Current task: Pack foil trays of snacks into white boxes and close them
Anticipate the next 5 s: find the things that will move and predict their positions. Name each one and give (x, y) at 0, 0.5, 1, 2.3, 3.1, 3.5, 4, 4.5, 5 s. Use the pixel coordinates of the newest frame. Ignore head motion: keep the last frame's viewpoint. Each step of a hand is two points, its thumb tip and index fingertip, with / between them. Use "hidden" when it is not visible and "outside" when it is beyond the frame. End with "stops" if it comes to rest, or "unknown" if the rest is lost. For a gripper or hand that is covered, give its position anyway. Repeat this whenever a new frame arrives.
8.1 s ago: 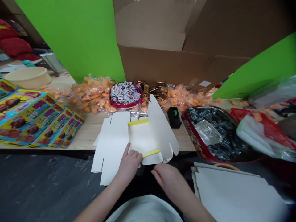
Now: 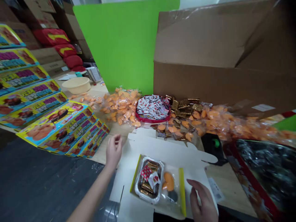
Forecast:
white folding box with colourful printed outside: (160, 182) (160, 182) (160, 182) (160, 172) (163, 174) (162, 172) (162, 171) (164, 173) (162, 180)
orange piece in clear wrapper: hidden hidden (109, 135) (153, 182) hidden hidden hidden hidden hidden
left hand: (122, 142)/(122, 136) (127, 121)/(127, 116) (104, 131)/(102, 131) (138, 148)/(138, 142) (147, 188)/(147, 162) (148, 173)/(147, 159) (144, 165)/(135, 145) (144, 166)/(145, 148) (142, 194)/(148, 171)

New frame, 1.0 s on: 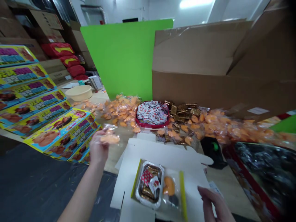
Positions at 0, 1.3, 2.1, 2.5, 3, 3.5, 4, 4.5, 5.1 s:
white folding box with colourful printed outside: (160, 182) (160, 174) (163, 176) (161, 174) (161, 173) (163, 174) (161, 181) (174, 177) (175, 178)
orange piece in clear wrapper: (110, 138) (153, 184) hidden hidden hidden hidden hidden hidden hidden
left hand: (105, 135)/(103, 135) (138, 151)/(138, 145) (147, 190)/(147, 164) (148, 175)/(146, 162) (144, 168)/(135, 148) (143, 168)/(145, 151) (142, 196)/(148, 172) (161, 187)/(174, 172) (163, 187)/(175, 175)

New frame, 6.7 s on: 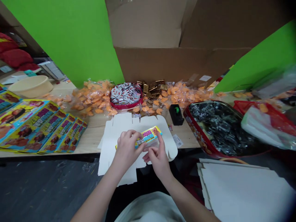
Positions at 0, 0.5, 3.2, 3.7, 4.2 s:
white folding box with colourful printed outside: (144, 139) (138, 141) outside stops
white folding box with colourful printed outside: hidden hidden (152, 152) (150, 145) (153, 143)
left hand: (143, 143)/(141, 139) (129, 154)/(129, 139) (124, 134)/(123, 132) (124, 120)/(122, 122) (132, 129)/(130, 128)
right hand: (148, 147)/(158, 133) (164, 163)/(161, 154) unknown

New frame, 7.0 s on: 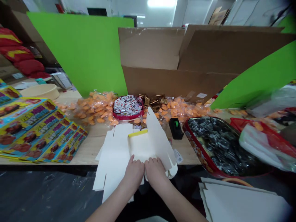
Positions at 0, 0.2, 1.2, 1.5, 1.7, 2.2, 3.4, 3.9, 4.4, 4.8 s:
white folding box with colourful printed outside: (146, 147) (145, 148) (136, 156) (134, 158) (135, 152) (132, 153) (134, 151) stops
wrapped wooden stick: hidden hidden hidden (167, 110) (147, 143) (129, 152) stops
black round item in clear wrapper: hidden hidden hidden hidden hidden hidden (138, 162) (141, 161) (143, 160) (144, 158)
gold snack packet: hidden hidden hidden hidden hidden hidden hidden hidden (161, 116) (170, 117)
right hand: (149, 169)/(146, 169) (151, 166)/(148, 167) (140, 120)/(139, 120) (180, 119)/(179, 115) (171, 162)/(166, 157) (180, 144)/(176, 143) (172, 160)/(166, 160) (156, 123)/(152, 122) (163, 118)/(162, 115) (174, 119)/(171, 118)

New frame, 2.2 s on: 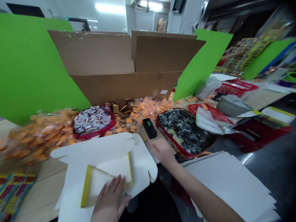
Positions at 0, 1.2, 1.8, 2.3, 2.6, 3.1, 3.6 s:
white folding box with colourful printed outside: (107, 176) (109, 172) (110, 172) (111, 173) (109, 172) (110, 169) (110, 169)
black round item in clear wrapper: hidden (114, 184) (119, 180) (122, 177) stops
gold snack packet: hidden hidden hidden (132, 120) (140, 120) (100, 171) (103, 182)
orange piece in clear wrapper: hidden hidden hidden hidden (144, 130) (134, 160) (123, 165)
left hand: (127, 194)/(125, 177) (117, 180)/(113, 169) unknown
right hand: (153, 145)/(150, 144) (149, 165)/(144, 167) (129, 130)/(125, 130) (135, 123)/(133, 119) (143, 121)/(142, 120) (135, 157)/(133, 149) (126, 173)/(123, 162)

